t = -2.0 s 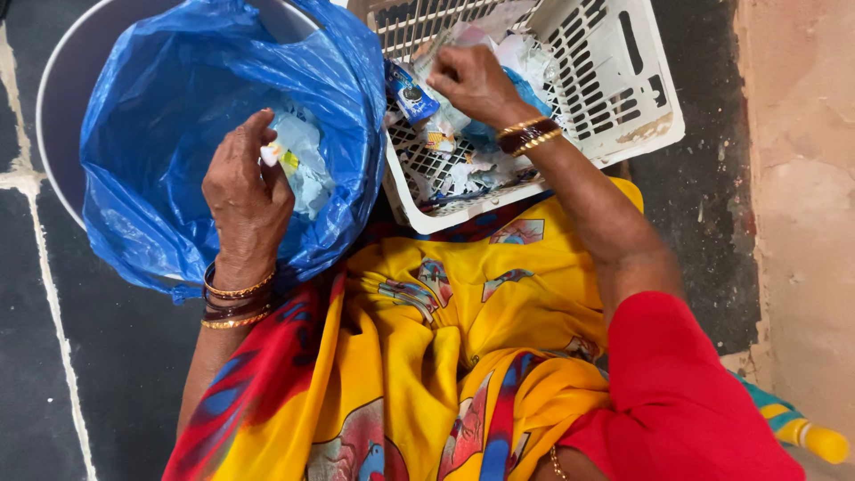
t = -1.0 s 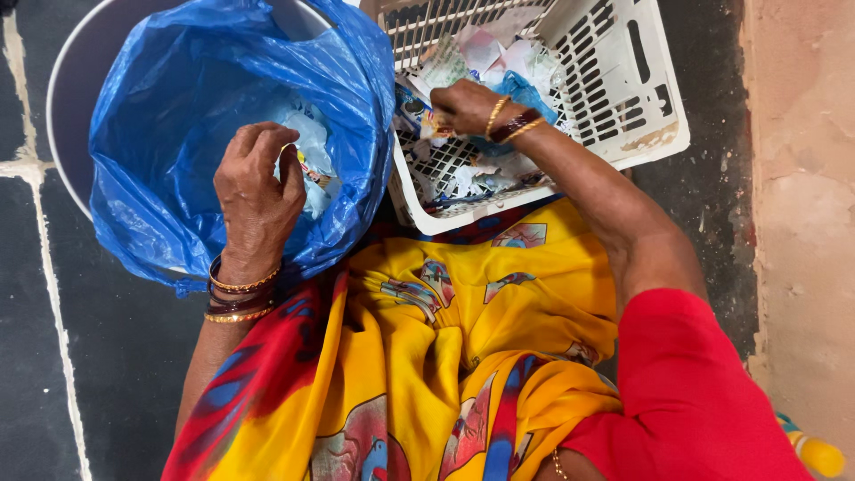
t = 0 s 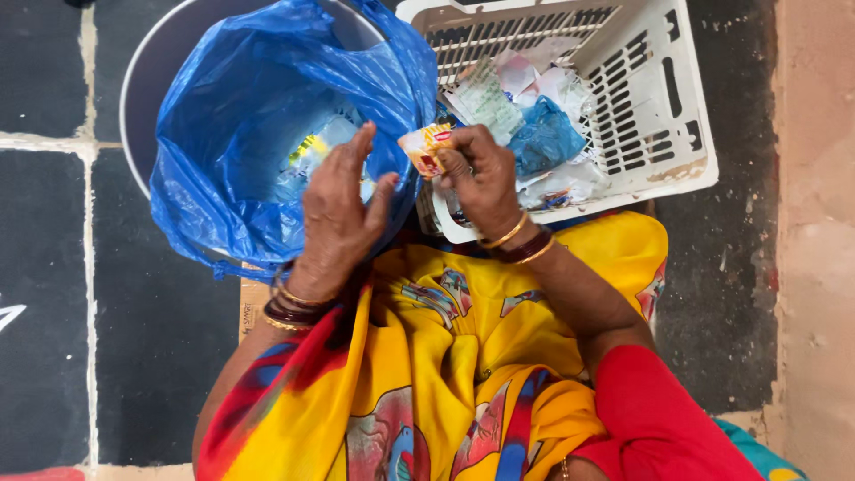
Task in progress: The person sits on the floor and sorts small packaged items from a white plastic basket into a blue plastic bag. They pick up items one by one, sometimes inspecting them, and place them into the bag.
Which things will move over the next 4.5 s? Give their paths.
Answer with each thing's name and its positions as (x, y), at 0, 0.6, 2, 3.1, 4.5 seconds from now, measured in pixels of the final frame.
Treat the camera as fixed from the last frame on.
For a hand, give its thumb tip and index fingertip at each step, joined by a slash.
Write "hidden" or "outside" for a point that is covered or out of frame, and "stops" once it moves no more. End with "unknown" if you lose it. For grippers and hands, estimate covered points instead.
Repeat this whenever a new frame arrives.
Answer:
orange and yellow snack wrapper: (427, 150) (351, 174) hidden hidden hidden
blue Oreo wrapper: (453, 116) (453, 116) (438, 121) (381, 182) (323, 163)
left hand: (389, 178)/(368, 126) (357, 182)/(350, 156) (343, 169)/(325, 147) (360, 172)/(363, 158) (309, 175)/(273, 122)
right hand: (441, 151)/(446, 149) (363, 180)/(360, 170) (454, 135)/(446, 132) (400, 198)/(397, 161) (470, 120)/(462, 118)

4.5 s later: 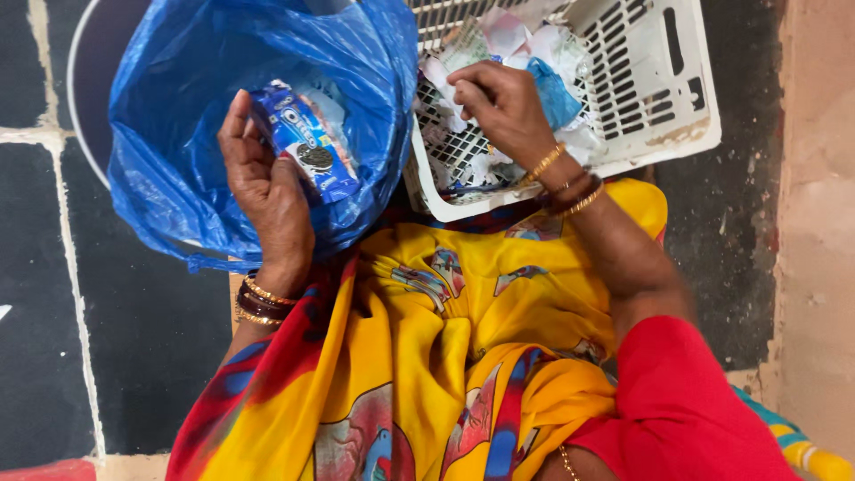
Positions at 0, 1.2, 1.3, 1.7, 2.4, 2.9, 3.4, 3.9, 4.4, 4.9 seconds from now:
blue Oreo wrapper: (305, 140) (322, 128) stops
small pale pink wrapper scrap: hidden hidden hidden (455, 127) (348, 116) hidden hidden hidden hidden hidden
small crumpled teal plastic bag: (552, 94) (552, 94) (552, 94) (552, 94) (552, 94) (552, 94) (552, 94) (552, 94) (523, 99) (505, 117)
left hand: (288, 155)/(243, 98) (294, 152)/(257, 105) (294, 151)/(262, 106) (345, 166)/(348, 158) (397, 188)/(375, 171) (395, 185)/(373, 170) (401, 175)/(378, 159) stops
right hand: (461, 87)/(452, 84) (430, 141)/(423, 138) (438, 131)/(426, 124) (461, 124)/(462, 119) (374, 117)/(363, 101) (468, 225)/(475, 174) (468, 209)/(467, 198) (495, 155)/(499, 140) (526, 151)/(521, 135) (551, 117)/(565, 78)

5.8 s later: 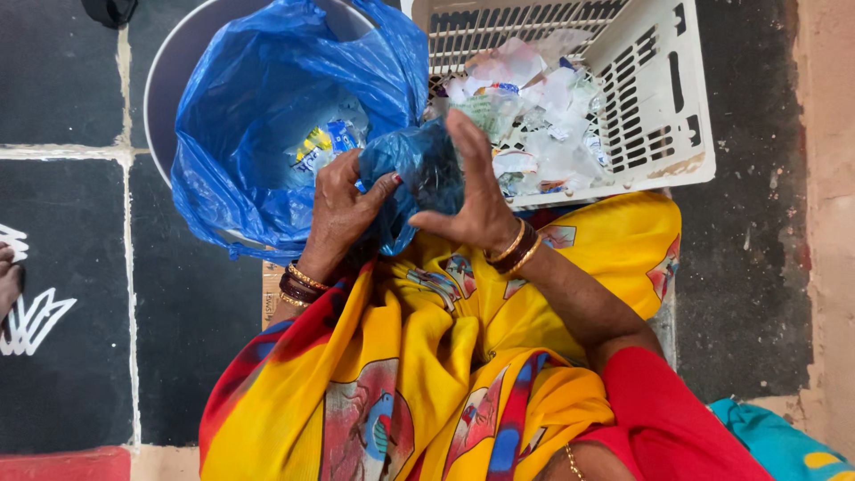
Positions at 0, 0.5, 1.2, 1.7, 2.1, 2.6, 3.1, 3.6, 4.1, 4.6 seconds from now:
small crumpled teal plastic bag: (414, 176) (399, 183) (440, 106) (305, 121) (300, 119) (291, 119) stops
left hand: (397, 179)/(386, 168) (394, 172)/(383, 162) (412, 203)/(401, 173) (324, 155)/(292, 132) (317, 156)/(270, 115) (375, 155)/(369, 157) (373, 162)/(369, 164) (371, 158)/(366, 162) (374, 155)/(370, 158) (380, 157)/(374, 160)
right hand: (422, 211)/(458, 126) (402, 254)/(417, 162) (445, 140)/(469, 98) (340, 155)/(330, 97) (352, 179)/(338, 135) (430, 155)/(423, 145) (465, 150)/(461, 125) (474, 123)/(475, 97) (616, 174)/(669, 178) (599, 156)/(633, 143)

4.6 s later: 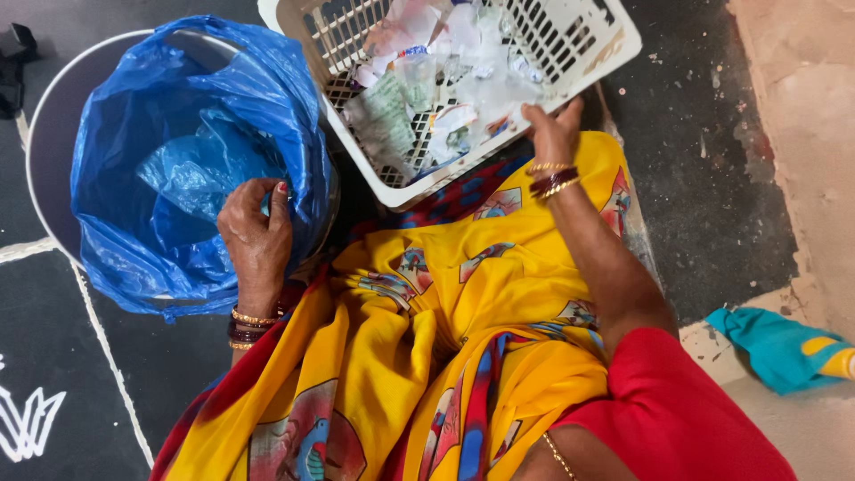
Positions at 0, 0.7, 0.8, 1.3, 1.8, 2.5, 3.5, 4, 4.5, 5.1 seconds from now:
white plastic basket: (452, 69) (443, 65) (432, 75) (406, 94) stops
clear plastic bag with green print: (382, 115) (382, 115) (382, 115) (382, 115) (382, 115) (376, 139) (279, 192) (216, 191) (173, 173) (92, 201)
left hand: (282, 186)/(278, 189) (280, 187)/(278, 191) (278, 187)/(276, 192) (277, 186)/(275, 189) (268, 184)/(265, 189) (272, 189)/(270, 192) (266, 193)/(253, 180) (196, 200)/(184, 188) (179, 210)/(150, 197) (173, 204)/(123, 189)
right hand: (527, 107)/(559, 82) (536, 14)/outside (510, 4)/outside (460, 226)/(434, 164) (418, 192)/(415, 175) (379, 111)/(374, 110) (310, 156)/(310, 150) (331, 91)/(336, 93) (390, 127)/(361, 122) (381, 126)/(376, 118)

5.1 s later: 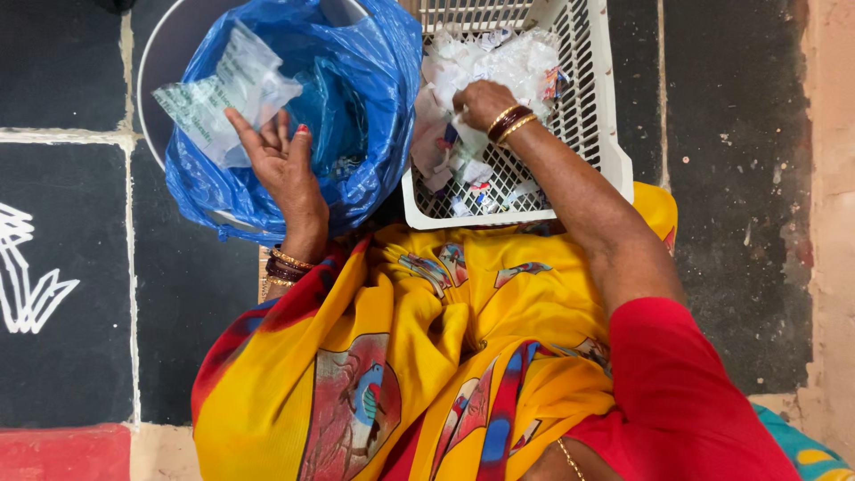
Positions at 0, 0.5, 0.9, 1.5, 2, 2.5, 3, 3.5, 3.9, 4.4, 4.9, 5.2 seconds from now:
clear plastic bag with green print: (227, 96) (341, 103) stops
clear plastic pouches: (461, 73) (472, 79) (463, 62) (433, 129) (403, 129) (263, 76) (300, 88) (321, 96) (331, 111) stops
left hand: (293, 123)/(256, 95) (363, 143)/(355, 133) (372, 148)/(362, 138) (413, 187)/(390, 113) (366, 156)/(359, 154) (295, 127)/(303, 134) (288, 117)/(290, 119) (322, 121)/(315, 117) (318, 122)/(311, 115) (314, 122)/(294, 106) (352, 137)/(346, 117) (372, 142)/(369, 130)
right hand: (462, 122)/(459, 114) (487, 47)/(495, 48) (492, 35)/(501, 43) (468, 150)/(457, 142) (463, 148)/(446, 143) (482, 91)/(466, 89) (460, 85)/(453, 86) (441, 162)/(420, 129) (450, 192)/(449, 176) (457, 160)/(464, 149) (473, 80)/(469, 62) (451, 94)/(446, 90)

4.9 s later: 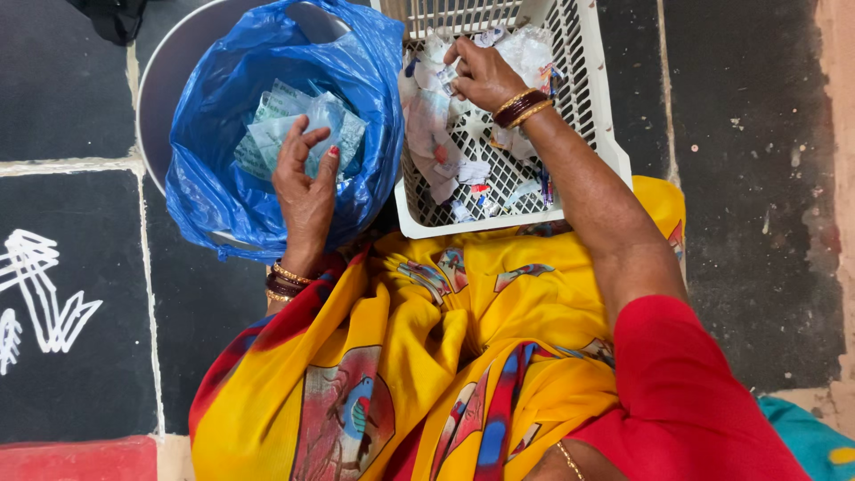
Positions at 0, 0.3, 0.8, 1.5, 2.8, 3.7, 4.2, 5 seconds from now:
small silvery foil wrapper: hidden (424, 105) (394, 172) (347, 150) (332, 133) stops
small white scrap: (474, 172) (474, 172) hidden hidden hidden hidden hidden (402, 143)
left hand: (334, 152)/(327, 133) (353, 155)/(349, 144) (390, 188)/(371, 137) (335, 150)/(336, 158) (326, 149)/(315, 132) (324, 149)/(317, 132) (326, 149)/(319, 132) (375, 169)/(359, 126)
right hand: (457, 81)/(451, 64) (431, 99)/(426, 96) (408, 170)/(394, 160) (407, 118)/(406, 126) (456, 190)/(459, 174) (465, 206)/(456, 195) (449, 161)/(443, 161) (399, 143)/(401, 134)

